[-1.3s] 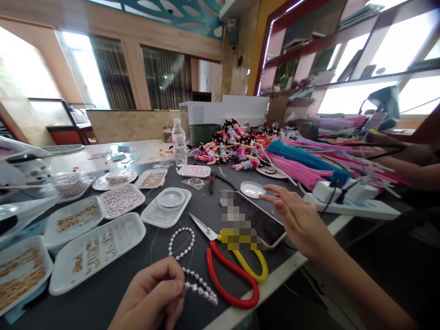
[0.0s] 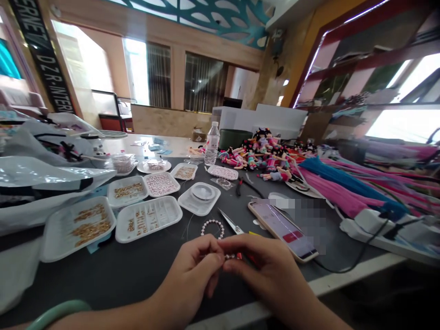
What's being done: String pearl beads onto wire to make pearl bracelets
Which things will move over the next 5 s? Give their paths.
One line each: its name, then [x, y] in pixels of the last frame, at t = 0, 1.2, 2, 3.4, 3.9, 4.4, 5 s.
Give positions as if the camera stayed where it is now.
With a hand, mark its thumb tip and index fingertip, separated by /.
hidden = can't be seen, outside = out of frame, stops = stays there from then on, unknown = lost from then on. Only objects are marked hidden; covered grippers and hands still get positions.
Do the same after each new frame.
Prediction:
pearl bead strand on wire: [230, 257] [230, 267] [240, 263] [243, 268] [233, 261] [230, 259] [233, 245]
left hand: [224, 254]/[221, 267] [226, 253]/[228, 264] [232, 258]/[228, 264] [233, 275]/[230, 272] [229, 262]/[231, 263] [222, 246]/[222, 259] [219, 225]/[220, 239]
right hand: [224, 263]/[217, 252] [234, 257]/[231, 256] [238, 262]/[232, 261] unknown

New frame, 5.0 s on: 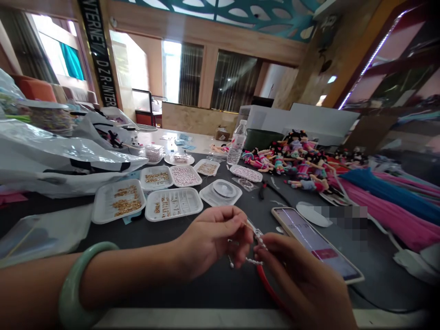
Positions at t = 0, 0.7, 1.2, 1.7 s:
pearl bead strand on wire: [257, 242] [253, 202] [273, 245] [308, 302]
left hand: [245, 219]/[246, 232] [227, 159]/[228, 167] [261, 249]/[255, 260] [267, 295]/[257, 303]
right hand: [262, 254]/[259, 242] [264, 238]/[260, 233] [280, 238]/[275, 234] [287, 269]/[267, 259]

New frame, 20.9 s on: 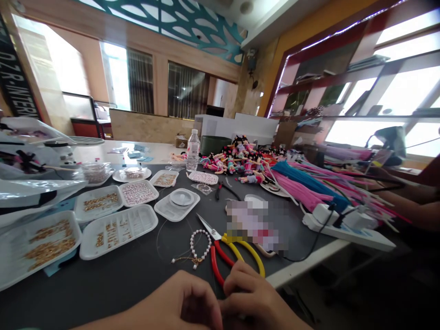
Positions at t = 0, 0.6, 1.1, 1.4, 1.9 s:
pearl bead strand on wire: hidden hidden [210, 308] [207, 298] [206, 267]
left hand: outside outside/[217, 324] [215, 289]/[206, 277] [210, 276]/[204, 269] [208, 266]/[201, 252]
right hand: [222, 317]/[217, 315] [222, 316]/[223, 324] [236, 265]/[234, 270] [228, 238]/[226, 239] [207, 249]/[207, 253]

